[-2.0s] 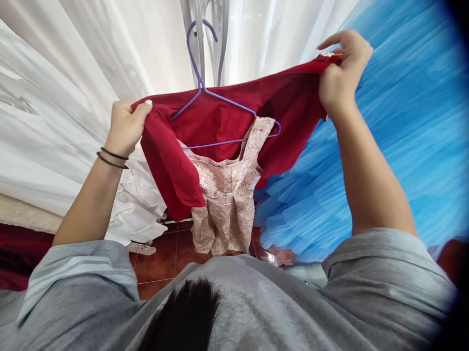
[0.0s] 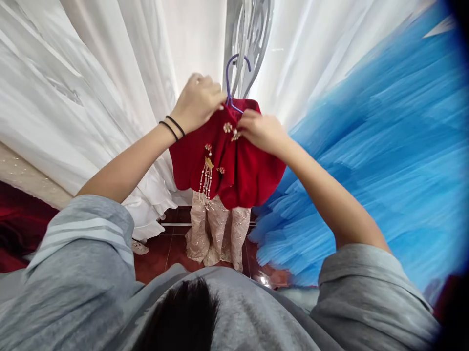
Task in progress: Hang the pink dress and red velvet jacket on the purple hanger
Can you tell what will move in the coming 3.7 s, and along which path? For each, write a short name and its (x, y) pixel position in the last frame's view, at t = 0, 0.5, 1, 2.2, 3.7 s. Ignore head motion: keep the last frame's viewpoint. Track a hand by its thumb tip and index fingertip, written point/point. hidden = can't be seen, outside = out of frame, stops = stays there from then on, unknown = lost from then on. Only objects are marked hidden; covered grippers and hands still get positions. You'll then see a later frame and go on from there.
red velvet jacket: (231, 161) (234, 166) (237, 163) (229, 162) (219, 164)
left hand: (220, 110)/(220, 116) (221, 141)/(223, 136) (230, 167)/(231, 167) (213, 145)/(209, 144) (173, 153)/(175, 158)
right hand: (242, 132)/(237, 132) (249, 155)/(243, 146) (237, 206)/(240, 212) (221, 216)/(227, 219) (225, 167)/(222, 173)

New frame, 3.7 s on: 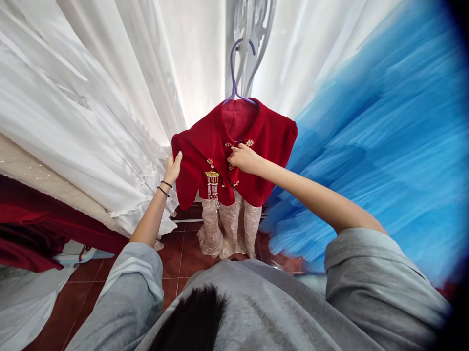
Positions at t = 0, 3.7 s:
red velvet jacket: (231, 156) (240, 255)
left hand: (181, 150)/(182, 155) (181, 127)/(182, 126)
right hand: (234, 160)/(231, 166) (296, 129)/(304, 114)

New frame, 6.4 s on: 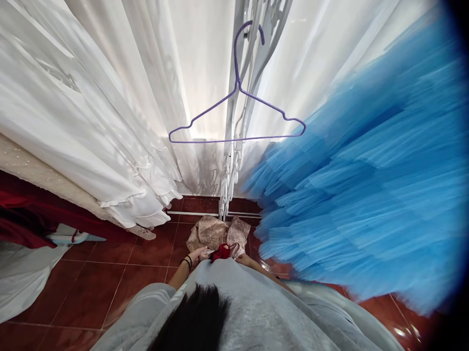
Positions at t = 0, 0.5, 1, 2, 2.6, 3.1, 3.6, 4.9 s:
pink brocade dress: (218, 234) (218, 228) (220, 228) (212, 187) (237, 189) (241, 189) (236, 191) (222, 189)
left hand: (217, 245)/(212, 250) (196, 214)/(198, 218) (195, 229)/(205, 226) (179, 139)/(173, 130) (191, 138)/(185, 144) (180, 137)/(180, 139) (182, 135)/(181, 135) (193, 232)/(192, 227)
right hand: (230, 247)/(231, 252) (237, 221)/(244, 218) (241, 200)/(244, 200) (259, 181)/(262, 175) (293, 165)/(294, 162) (293, 123)/(297, 123) (288, 130)/(282, 130) unknown

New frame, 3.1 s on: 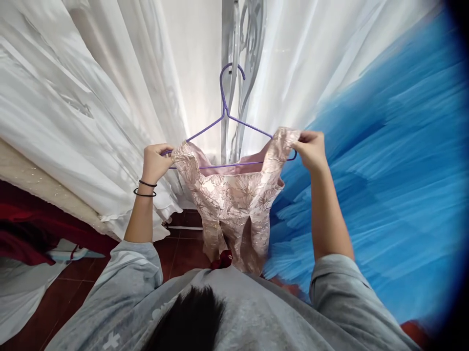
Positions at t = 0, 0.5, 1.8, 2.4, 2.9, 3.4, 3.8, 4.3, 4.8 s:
pink brocade dress: (233, 202) (229, 204) (220, 201) stops
red velvet jacket: (223, 259) (223, 259) hidden (234, 244) (242, 251) (242, 235) (223, 238) (142, 224) (115, 184)
left hand: (177, 154)/(177, 156) (179, 152)/(179, 152) (191, 247)/(191, 241) (229, 239)/(230, 229) (237, 259)/(237, 238) (203, 234)/(202, 234) (182, 221)/(180, 226) (107, 174)/(99, 185) (120, 121)/(112, 125)
right hand: (281, 139)/(285, 140) (275, 146)/(271, 146) unknown

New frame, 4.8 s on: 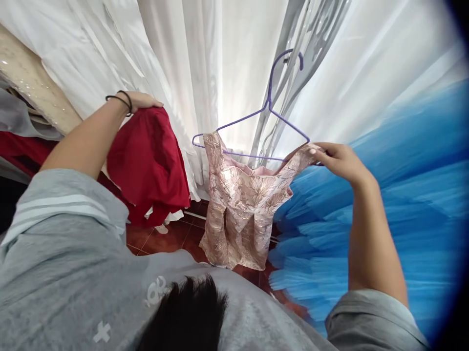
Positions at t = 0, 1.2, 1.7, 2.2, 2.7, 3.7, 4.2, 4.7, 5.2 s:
purple hanger: (268, 106) (266, 108) (262, 105) (259, 106) (260, 104) (267, 106) stops
pink brocade dress: (242, 200) (239, 205) (247, 209) (243, 219) (245, 224) (232, 239) stops
red velvet jacket: (149, 164) (219, 153) (225, 155) (219, 159) (224, 161) (257, 169) (254, 168) (260, 160) (255, 174)
left hand: (162, 107)/(155, 109) (261, 107)/(241, 123) (229, 114)/(212, 125) (220, 114)/(205, 124) (224, 117)/(204, 125) (227, 132)/(227, 132) (249, 152)/(256, 154) (250, 132)/(253, 136) (272, 135)/(270, 142)
right hand: (307, 149)/(306, 145) (291, 168)/(286, 177) (301, 150)/(279, 158) unknown

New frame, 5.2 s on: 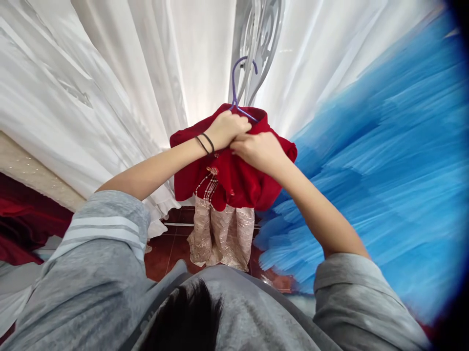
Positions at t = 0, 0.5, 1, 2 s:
red velvet jacket: (233, 168) (234, 162) (231, 163) (222, 161)
left hand: (241, 130)/(240, 137) (232, 151)/(231, 141) (223, 147)/(218, 148) (168, 136)/(170, 141)
right hand: (232, 151)/(234, 154) (227, 159)/(222, 148) (258, 200)/(258, 201) (218, 120)/(219, 126)

